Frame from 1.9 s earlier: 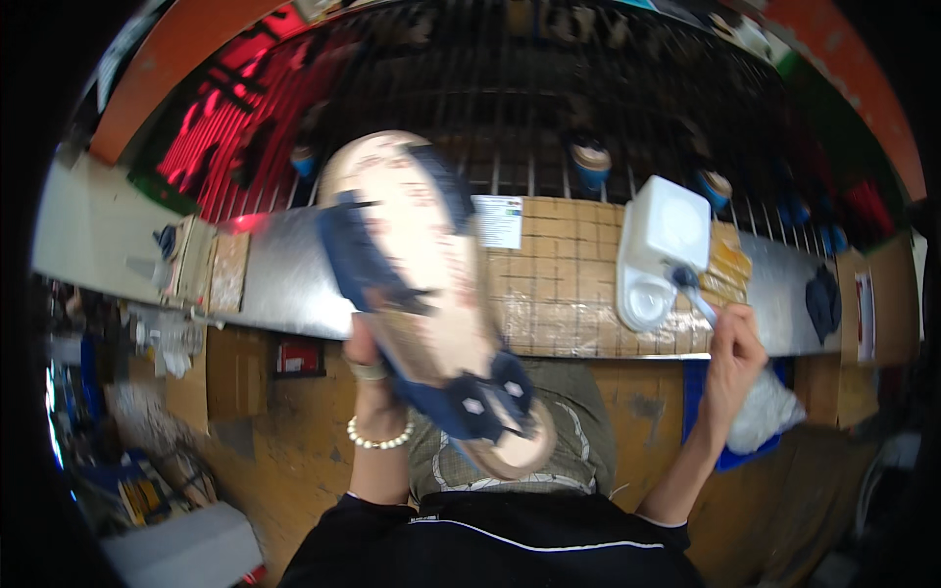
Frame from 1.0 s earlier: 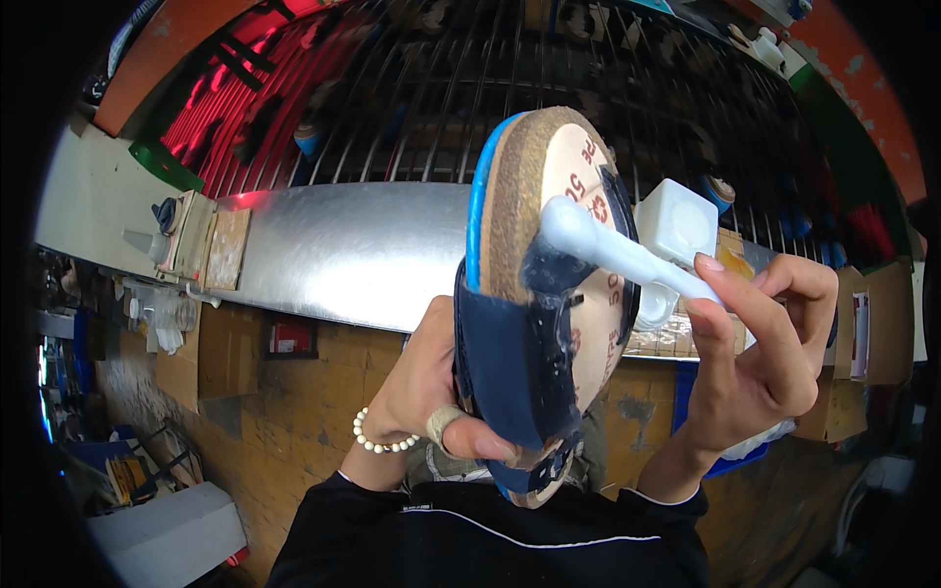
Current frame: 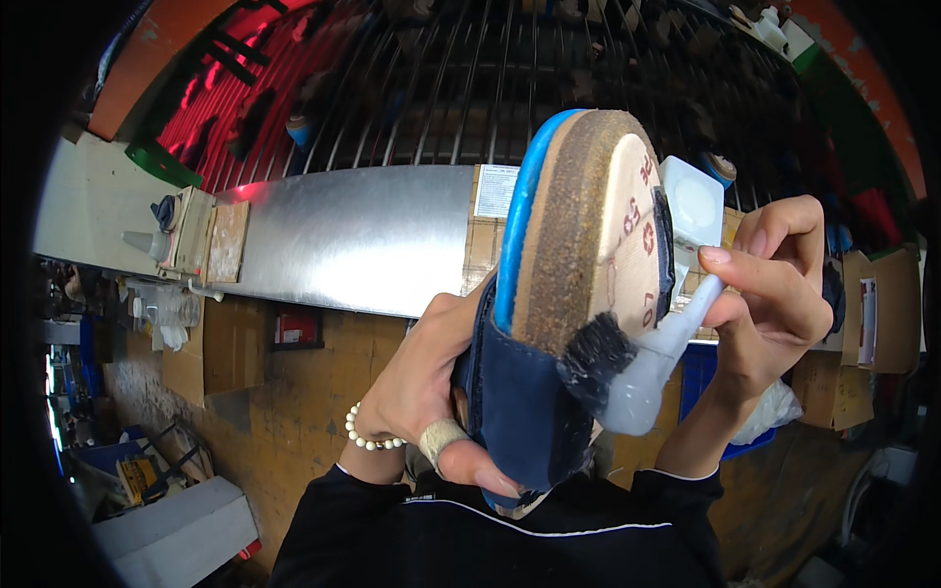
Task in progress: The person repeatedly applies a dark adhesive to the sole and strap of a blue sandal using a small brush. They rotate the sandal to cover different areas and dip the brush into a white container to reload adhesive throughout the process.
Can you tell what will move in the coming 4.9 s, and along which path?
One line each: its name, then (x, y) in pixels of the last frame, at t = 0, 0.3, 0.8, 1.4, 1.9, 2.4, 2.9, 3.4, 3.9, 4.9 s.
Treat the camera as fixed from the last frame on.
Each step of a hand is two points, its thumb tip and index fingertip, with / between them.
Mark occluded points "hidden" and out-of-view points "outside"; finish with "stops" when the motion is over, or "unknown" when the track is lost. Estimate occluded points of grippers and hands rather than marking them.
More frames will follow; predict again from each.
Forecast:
blue sandal with cork sole: (566, 316) (568, 318) (577, 324) (586, 328) (589, 329) (574, 327) (528, 328) (545, 327) (544, 328) (573, 334)
small white adhesive brush: (669, 338) (669, 354) (673, 395) (709, 304) (690, 371) (681, 382) (638, 343) (665, 272) (644, 364) (678, 431)
left hand: (489, 498)/(543, 288) (486, 502)/(542, 295) (489, 494)/(542, 295) (496, 476)/(544, 287) (491, 466)/(537, 287) (483, 434)/(531, 282) (420, 277)/(534, 215) (478, 327)/(564, 209) (445, 262)/(578, 217) (416, 262)/(533, 212)
right hand: (680, 337)/(707, 247) (683, 346)/(699, 251) (693, 367)/(705, 274) (724, 305)/(748, 233) (702, 365)/(721, 264) (692, 376)/(720, 285) (653, 334)/(685, 271) (687, 303)/(718, 241) (664, 362)/(691, 283) (698, 426)/(707, 357)

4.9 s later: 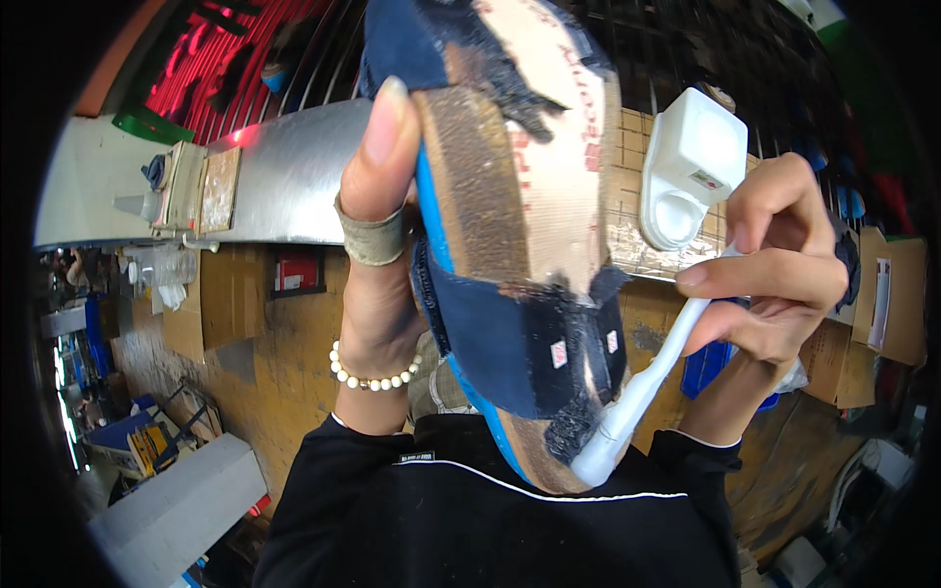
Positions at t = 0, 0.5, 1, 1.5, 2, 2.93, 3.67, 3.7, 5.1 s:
blue sandal with cork sole: (512, 228) (324, 191) (360, 154) (323, 153) (357, 167) (441, 199) (294, 111) (267, 109) (588, 177)
small white adhesive brush: (657, 370) (707, 243) (682, 282) (615, 350) (627, 367) (612, 341) (705, 241) (703, 241) (789, 149)
left hand: (307, 141)/(464, 92) (214, 171)/(316, 79) (187, 192)/(255, 97) (159, 303)/(183, 138) (191, 181)/(256, 94) (325, 113)/(454, 77) (167, 244)/(203, 115) (143, 290)/(176, 116) (511, 325)/(456, 33)
right hand: (684, 368)/(697, 274) (722, 256)/(737, 251) (689, 295)/(713, 262) (634, 359)/(696, 272) (622, 354)/(669, 280) (614, 347)/(637, 273) (712, 262)/(730, 254) (716, 259)/(733, 254) (805, 213)/(860, 158)

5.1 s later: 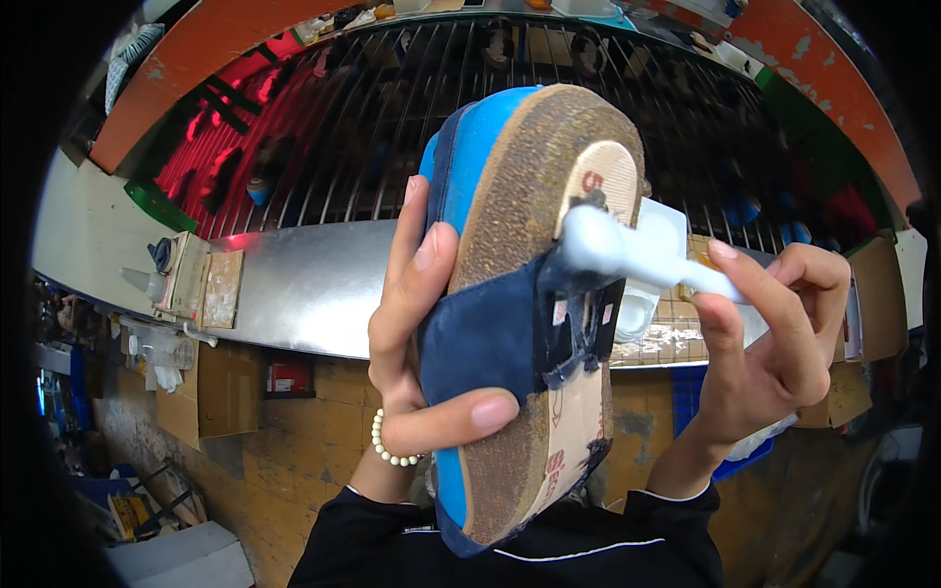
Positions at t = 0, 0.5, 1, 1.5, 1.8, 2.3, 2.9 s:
blue sandal with cork sole: (529, 316) (545, 331) (551, 324) (545, 307) (506, 301) (537, 313) (544, 325)
small white adhesive brush: (662, 265) (677, 323) (666, 370) (689, 297) (645, 378) (656, 304) (643, 388)
left hand: (492, 408)/(449, 229) (503, 408)/(467, 231) (508, 384)/(466, 205) (487, 334)/(430, 172) (510, 314)/(425, 267) (519, 308)/(451, 257) (537, 280)/(488, 236)
right hand: (675, 304)/(724, 246) (678, 329)/(727, 243) (669, 367)/(707, 276) (685, 325)/(714, 263) (652, 389)/(680, 319) (669, 338)/(713, 275) (646, 390)/(677, 316)

